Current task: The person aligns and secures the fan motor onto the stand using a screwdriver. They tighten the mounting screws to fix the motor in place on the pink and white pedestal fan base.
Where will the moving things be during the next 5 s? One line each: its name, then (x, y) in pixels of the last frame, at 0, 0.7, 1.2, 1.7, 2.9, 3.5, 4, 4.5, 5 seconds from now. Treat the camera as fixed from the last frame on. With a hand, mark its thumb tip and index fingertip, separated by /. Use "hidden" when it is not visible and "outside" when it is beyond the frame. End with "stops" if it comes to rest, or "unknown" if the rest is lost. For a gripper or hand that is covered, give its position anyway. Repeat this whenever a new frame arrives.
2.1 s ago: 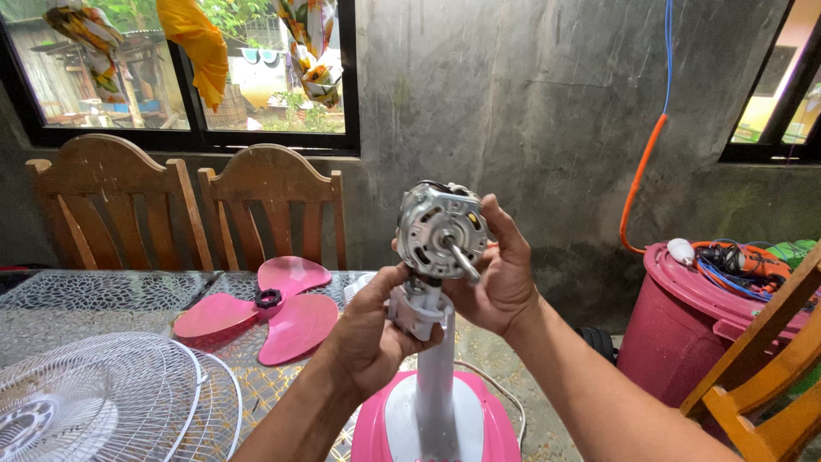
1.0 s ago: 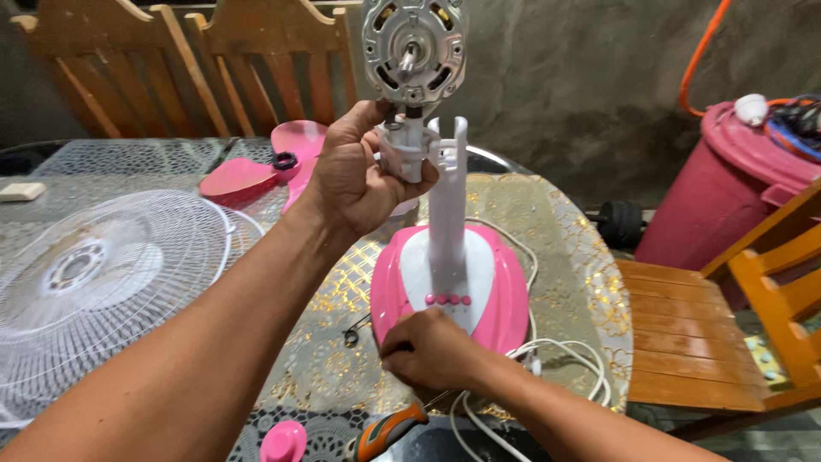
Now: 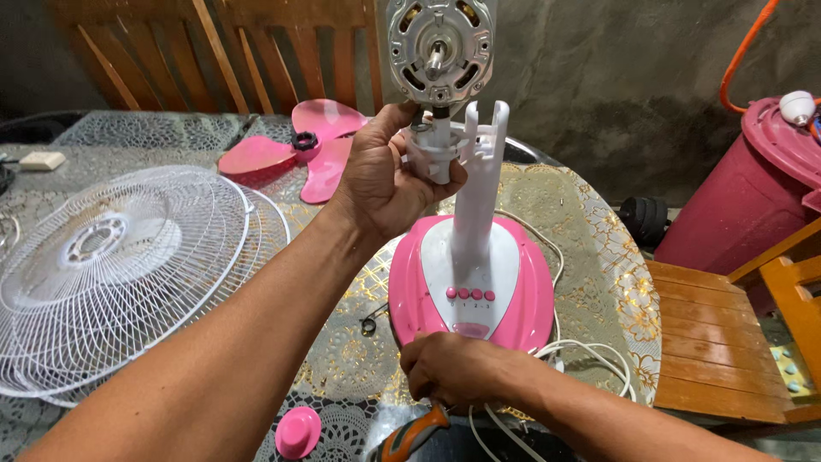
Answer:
silver fan motor with white neck bracket: (439, 58) (447, 66) (449, 66) (461, 20) (472, 8) (471, 18) stops
left hand: (410, 98)/(446, 108) (414, 104)/(448, 113) (418, 110)/(447, 117) (432, 78)/(458, 78) (440, 62)/(430, 85) (441, 67)/(432, 87) (441, 68)/(440, 87) stops
right hand: (438, 396)/(420, 401) (424, 409)/(419, 407) (416, 386)/(421, 379) (467, 99)/(474, 89) (479, 71)/(478, 59) (475, 77)/(482, 80) (467, 68)/(484, 79) (467, 74)/(483, 83) (471, 76)/(485, 87)

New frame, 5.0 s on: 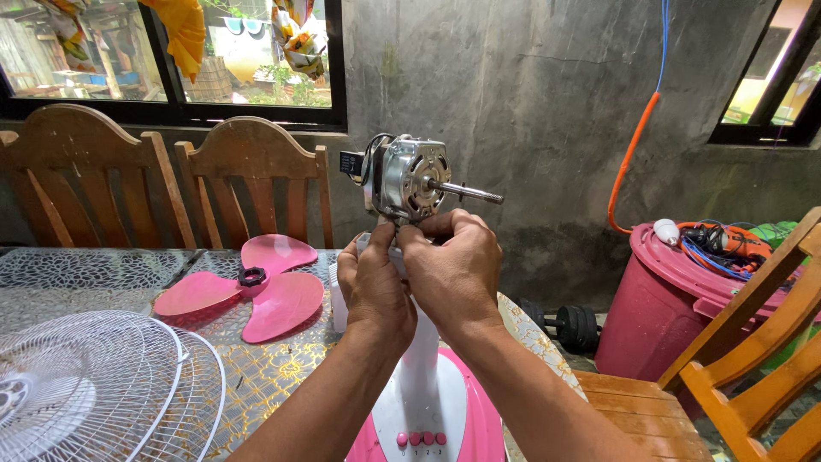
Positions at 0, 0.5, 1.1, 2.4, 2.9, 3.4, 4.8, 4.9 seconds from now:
silver fan motor with white neck bracket: (407, 181) (407, 183) (409, 183) (398, 189) (404, 190) (408, 203) (399, 212) (402, 214)
left hand: (383, 223)/(381, 230) (382, 223)/(379, 228) (383, 223)/(387, 233) (374, 227)/(383, 228) (372, 232)/(394, 233) (377, 246)/(396, 242) (371, 255)/(384, 248) (374, 256)/(387, 247)
right hand: (406, 231)/(420, 236) (406, 233)/(422, 239) (405, 233)/(418, 240) (397, 234)/(413, 236) (395, 243)/(409, 245) (403, 260)/(420, 259) outside outside

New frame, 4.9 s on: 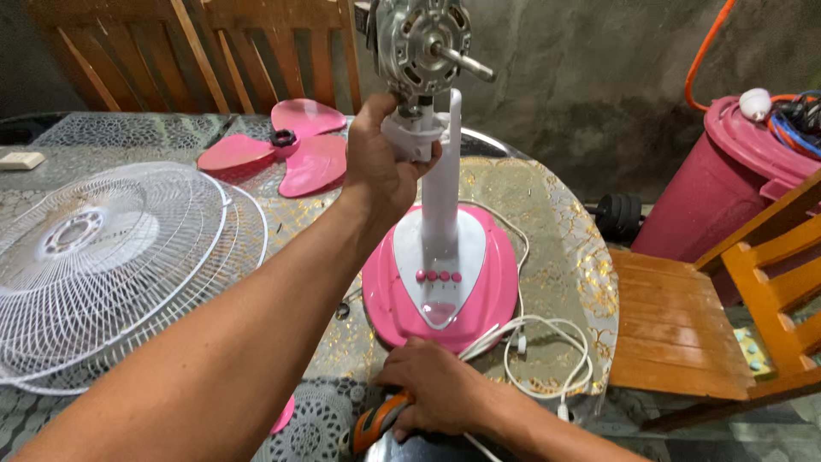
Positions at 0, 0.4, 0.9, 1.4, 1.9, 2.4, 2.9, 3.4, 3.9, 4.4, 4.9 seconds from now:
orange and gray screwdriver: (390, 413) (382, 409) (443, 194) outside outside outside outside outside outside outside outside
right hand: (403, 439)/(377, 383) (402, 415)/(380, 390) (444, 238)/(439, 195) outside outside outside outside outside outside outside outside

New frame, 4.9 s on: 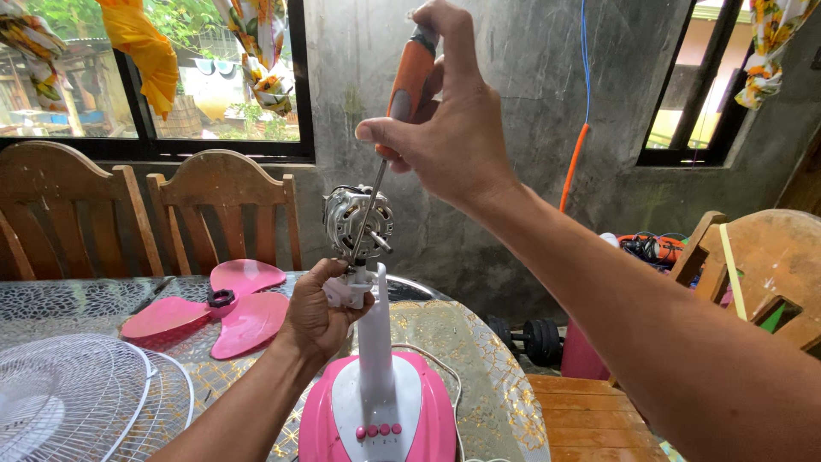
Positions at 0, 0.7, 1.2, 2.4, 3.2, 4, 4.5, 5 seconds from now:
silver fan motor with white neck bracket: (358, 228) (372, 236) (368, 241) (367, 246) (367, 245) stops
orange and gray screwdriver: (400, 109) (394, 122) (392, 134) (375, 141) (369, 152) (383, 150) (389, 151) (375, 154)
left hand: (341, 262)/(349, 260) (346, 269)/(354, 264) (347, 271)/(355, 267) (347, 276)/(357, 273) stops
right hand: (362, 123)/(411, 24) (375, 91)/(404, 42) (377, 90)/(388, 61) (347, 86)/(357, 77) (343, 112)/(364, 76) (380, 128)/(374, 104) (389, 132)/(389, 115) (371, 139)/(352, 103)

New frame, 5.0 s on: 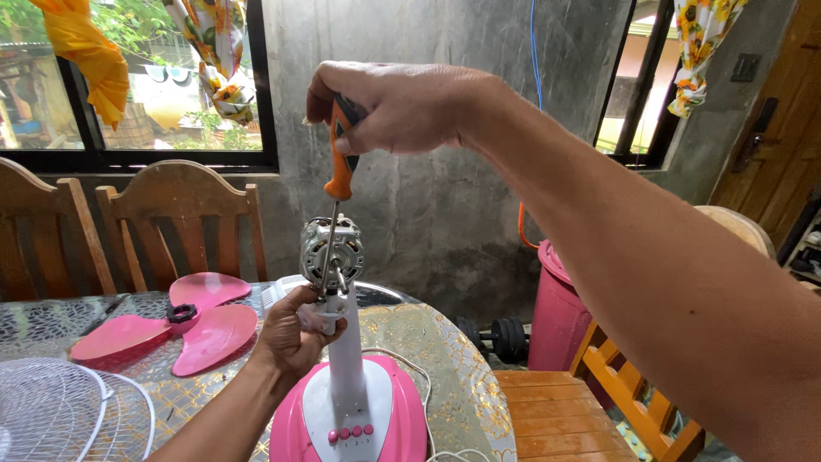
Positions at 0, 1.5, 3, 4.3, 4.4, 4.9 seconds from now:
right hand: (339, 151)/(319, 117) (346, 157)/(332, 132) (299, 142)/(330, 114) (305, 143)/(325, 124) (307, 141)/(332, 124) (318, 148)/(344, 124)

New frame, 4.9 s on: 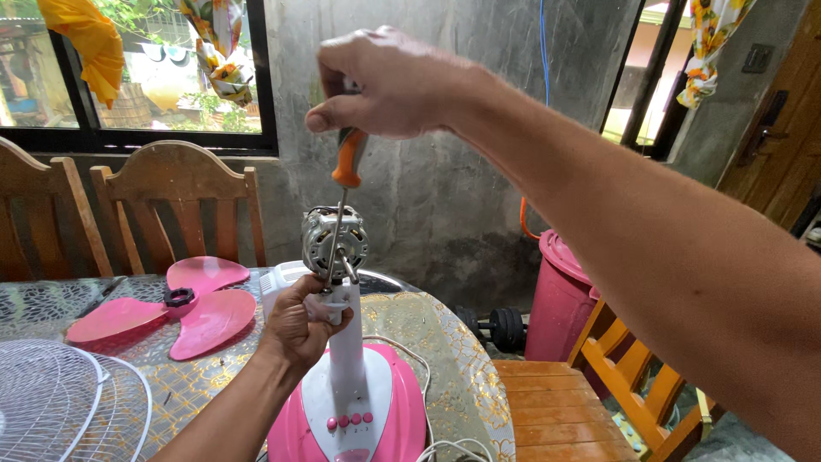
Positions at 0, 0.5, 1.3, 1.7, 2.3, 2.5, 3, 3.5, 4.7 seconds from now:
right hand: (321, 130)/(349, 105) (332, 142)/(331, 110) (312, 129)/(333, 108) (323, 136)/(318, 106) (312, 120)/(347, 102) (319, 127)/(316, 100) (311, 124)/(356, 104) (326, 139)/(327, 105) (339, 137)/(327, 117)

